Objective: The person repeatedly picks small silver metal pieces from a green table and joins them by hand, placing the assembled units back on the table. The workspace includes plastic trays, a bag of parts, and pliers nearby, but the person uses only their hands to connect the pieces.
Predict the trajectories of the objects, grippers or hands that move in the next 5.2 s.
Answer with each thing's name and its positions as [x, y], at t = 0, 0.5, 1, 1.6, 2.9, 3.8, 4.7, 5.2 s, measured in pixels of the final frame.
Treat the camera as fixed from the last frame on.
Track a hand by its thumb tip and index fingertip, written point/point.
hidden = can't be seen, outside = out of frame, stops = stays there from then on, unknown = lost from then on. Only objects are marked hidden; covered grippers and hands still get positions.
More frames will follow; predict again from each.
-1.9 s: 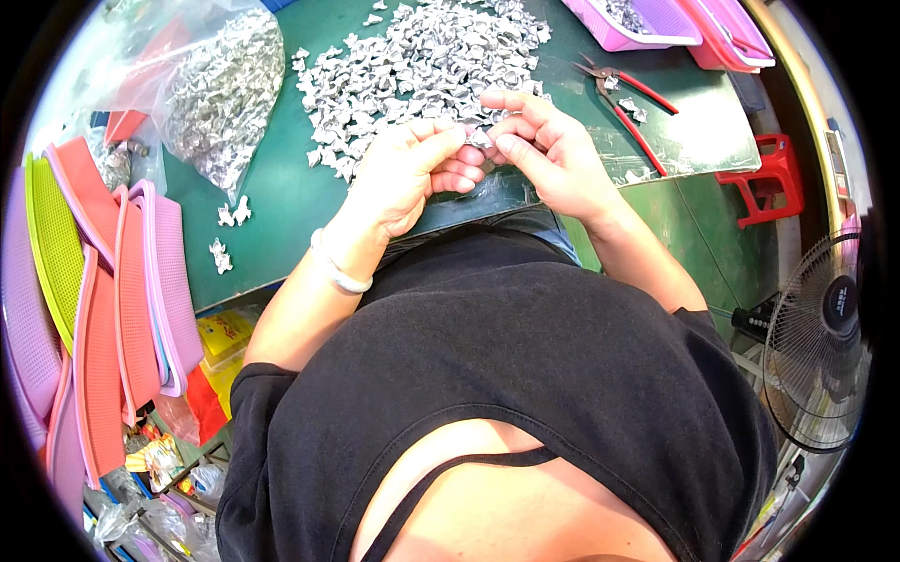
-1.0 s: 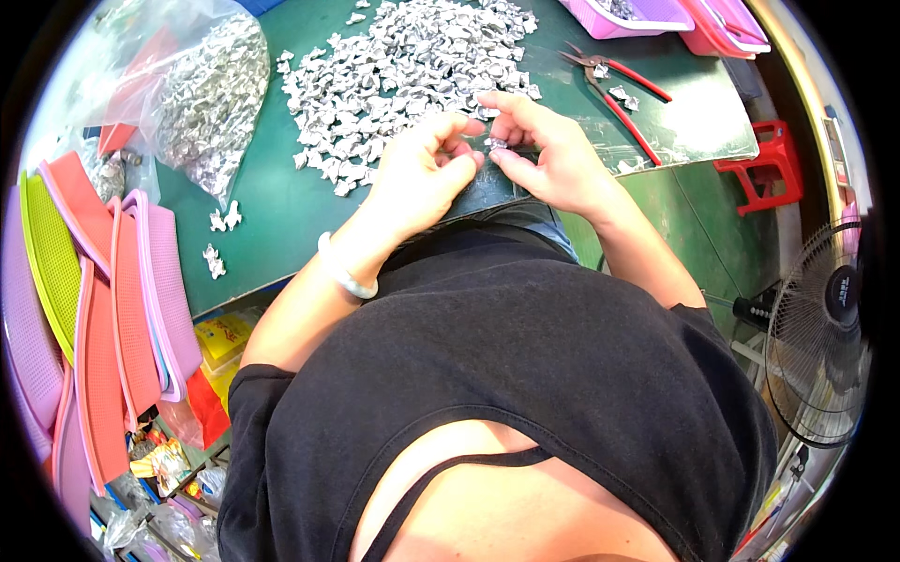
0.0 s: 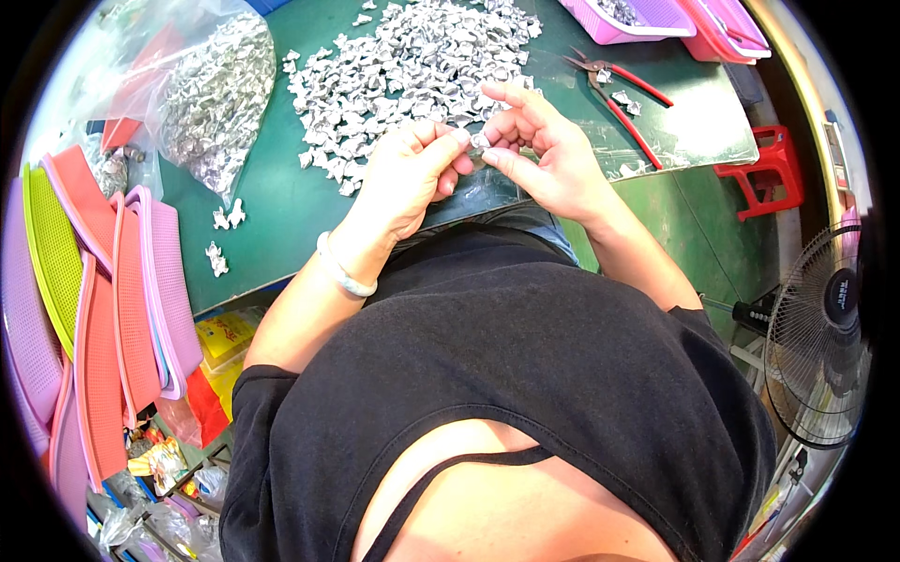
small silver metal piece: hidden hidden hidden [495, 123] [472, 127] [452, 142] hidden hidden
small silver metal piece: hidden hidden hidden hidden hidden [515, 125] [488, 154] [493, 148]
bunch of silver metal pieces: hidden [435, 170] [440, 164] [441, 175] hidden [455, 171] stops
left hand: [462, 133]/[466, 142] [450, 134]/[460, 141] [452, 133]/[462, 134] [460, 141]/[471, 140] [467, 125]/[476, 140] [462, 141]/[479, 131] [465, 139]/[475, 143] [481, 144]/[485, 155]
right hand: [494, 154]/[487, 93] [510, 128]/[503, 74] [506, 125]/[485, 78] [506, 116]/[488, 76] [485, 130]/[473, 85] [525, 140]/[517, 93] [504, 151]/[490, 103] [509, 145]/[501, 93]

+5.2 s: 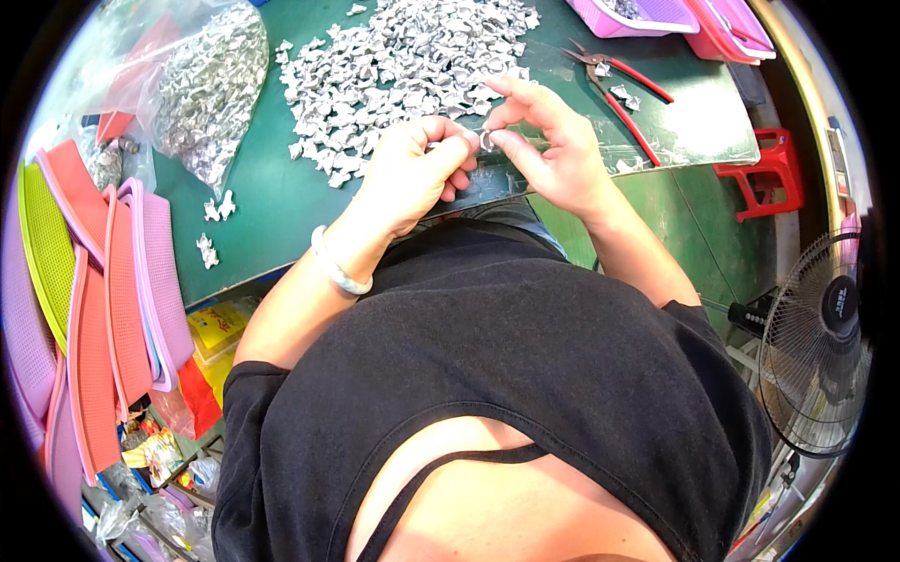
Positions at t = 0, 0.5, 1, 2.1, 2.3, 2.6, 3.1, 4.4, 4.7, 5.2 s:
small silver metal piece: [485, 140] [460, 129] hidden hidden hidden hidden hidden hidden hidden hidden
small silver metal piece: hidden [503, 136] [502, 138] [474, 136] hidden hidden hidden hidden hidden hidden
small silver metal piece: hidden hidden hidden hidden hidden hidden [468, 123] [463, 119] [449, 122] hidden
bunch of silver metal pieces: [442, 166] [443, 167] [442, 153] [444, 163] [437, 156] [425, 157] [426, 163] [437, 160] [438, 159] [452, 161]
left hand: [473, 136]/[476, 148] [459, 126]/[468, 143] [445, 129]/[453, 126] [448, 128]/[461, 143] [435, 127]/[441, 138] [434, 124]/[436, 128] [438, 123]/[444, 131] [449, 121]/[458, 129] [446, 134]/[453, 123] [465, 121]/[479, 134]
right hand: [502, 137]/[493, 84] [520, 145]/[502, 95] [513, 138]/[504, 91] [508, 128]/[489, 85] [495, 125]/[479, 84] [489, 121]/[472, 87] [481, 127]/[464, 90] [528, 126]/[518, 82] [518, 128]/[516, 82] [514, 129]/[512, 70]

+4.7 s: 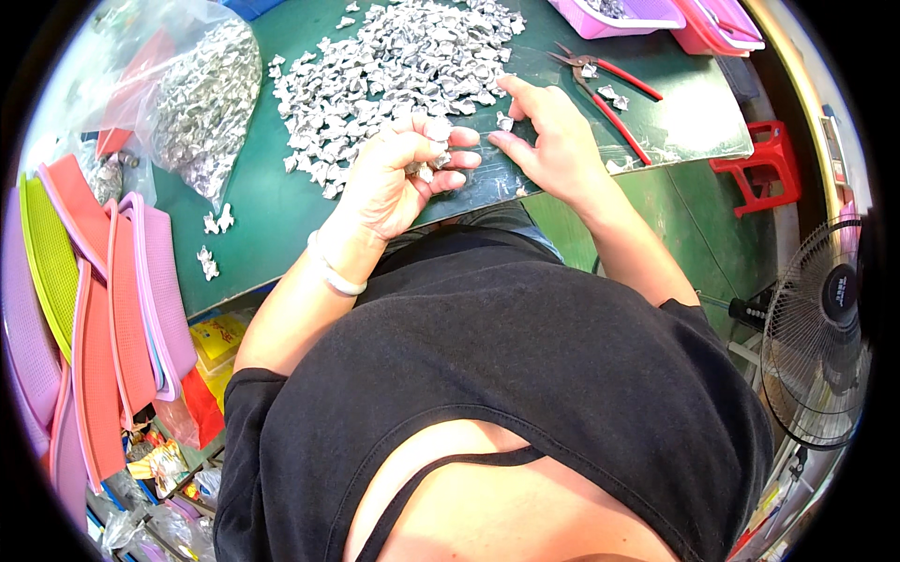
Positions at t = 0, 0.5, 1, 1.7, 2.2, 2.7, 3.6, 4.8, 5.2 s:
small silver metal piece: [503, 122] [487, 124] [474, 131] [472, 136] [537, 28] hidden hidden hidden hidden
bunch of silver metal pieces: [427, 167] [442, 169] [443, 174] [444, 178] [433, 181] [195, 68] hidden hidden hidden
left hand: [435, 142]/[441, 132] [453, 130]/[468, 142] [458, 130]/[468, 145] [462, 137]/[471, 150] [446, 143]/[457, 154] [189, 36]/[199, 14] [222, 42]/[229, 37] [389, 118]/[400, 124] [389, 123]/[399, 133]
right hand: [507, 134]/[502, 88] [502, 135]/[497, 76] [491, 140]/[482, 80] [490, 140]/[478, 81] [555, 39]/outside [531, 19]/outside [445, 78]/[413, 49] [418, 112]/[383, 61] [413, 113]/[388, 62]

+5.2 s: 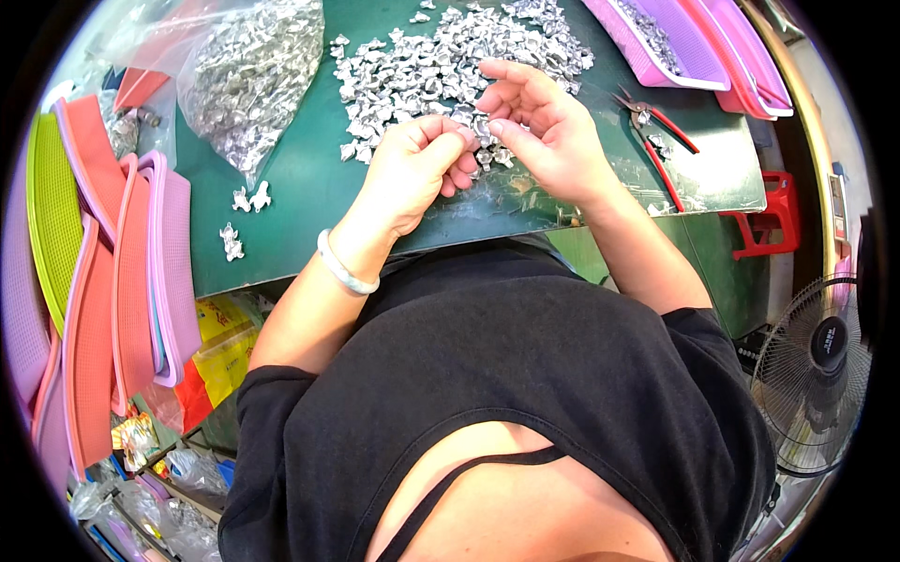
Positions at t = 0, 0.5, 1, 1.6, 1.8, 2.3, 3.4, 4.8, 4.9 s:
small silver metal piece: [482, 129] [477, 132] [465, 151] [425, 188] [426, 195] [427, 199] hidden hidden hidden
left hand: [467, 132]/[473, 143] [457, 131]/[470, 150] [441, 141]/[457, 155] [430, 161]/[440, 158] [435, 168]/[444, 165] [436, 170]/[446, 170] [442, 163]/[455, 175] [442, 170]/[456, 180] [452, 170]/[463, 186]
right hand: [494, 127]/[482, 72] [493, 138]/[480, 89] [508, 147]/[490, 100] [505, 180]/[472, 143] [507, 167]/[475, 130] [484, 150]/[471, 110] [492, 168]/[474, 115] [491, 173]/[475, 126] [490, 174]/[475, 128]

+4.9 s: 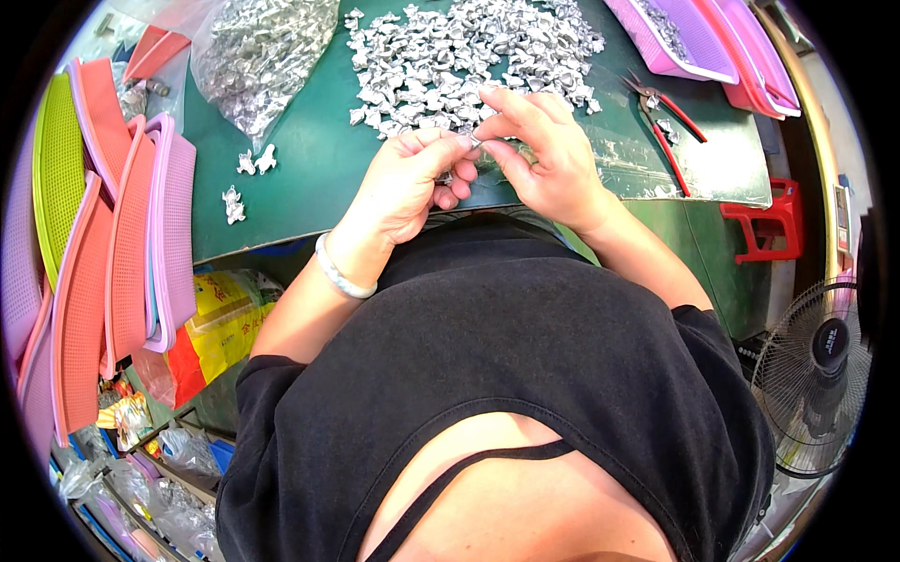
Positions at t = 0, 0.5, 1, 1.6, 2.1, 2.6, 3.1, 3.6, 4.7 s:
right hand: [499, 142]/[486, 92] [499, 146]/[491, 96] [513, 133]/[505, 86] [508, 150]/[488, 108] [503, 141]/[488, 99] [502, 146]/[491, 98] [503, 144]/[498, 91] [504, 145]/[498, 91] [515, 151]/[506, 108]

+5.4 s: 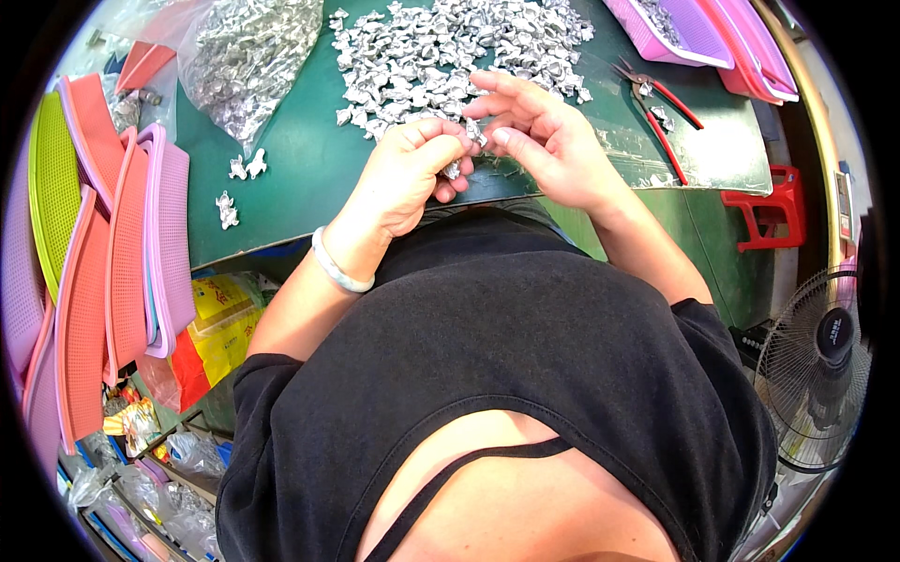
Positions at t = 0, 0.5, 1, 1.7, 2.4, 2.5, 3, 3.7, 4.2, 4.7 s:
small silver metal piece: hidden hidden hidden hidden hidden hidden [470, 130] [461, 129] [435, 135] hidden
bunch of silver metal pieces: [451, 170] [450, 172] [447, 171] [447, 166] [425, 160] [428, 161] [439, 172] [431, 168] [416, 164] [406, 163]
left hand: [465, 137]/[471, 145] [460, 140]/[471, 151] [458, 133]/[471, 151] [459, 131]/[462, 136] [424, 118]/[438, 134] [431, 122]/[444, 136] [456, 128]/[461, 134] [443, 125]/[453, 140] [410, 128]/[425, 130] [401, 123]/[418, 132]
right hand: [498, 135]/[476, 84] [493, 136]/[472, 91] [501, 132]/[485, 90] [502, 132]/[492, 84] [488, 114]/[461, 83] [490, 114]/[462, 82] [489, 123]/[465, 83] [474, 126]/[451, 86] [471, 118]/[451, 84] [472, 107]/[456, 73]

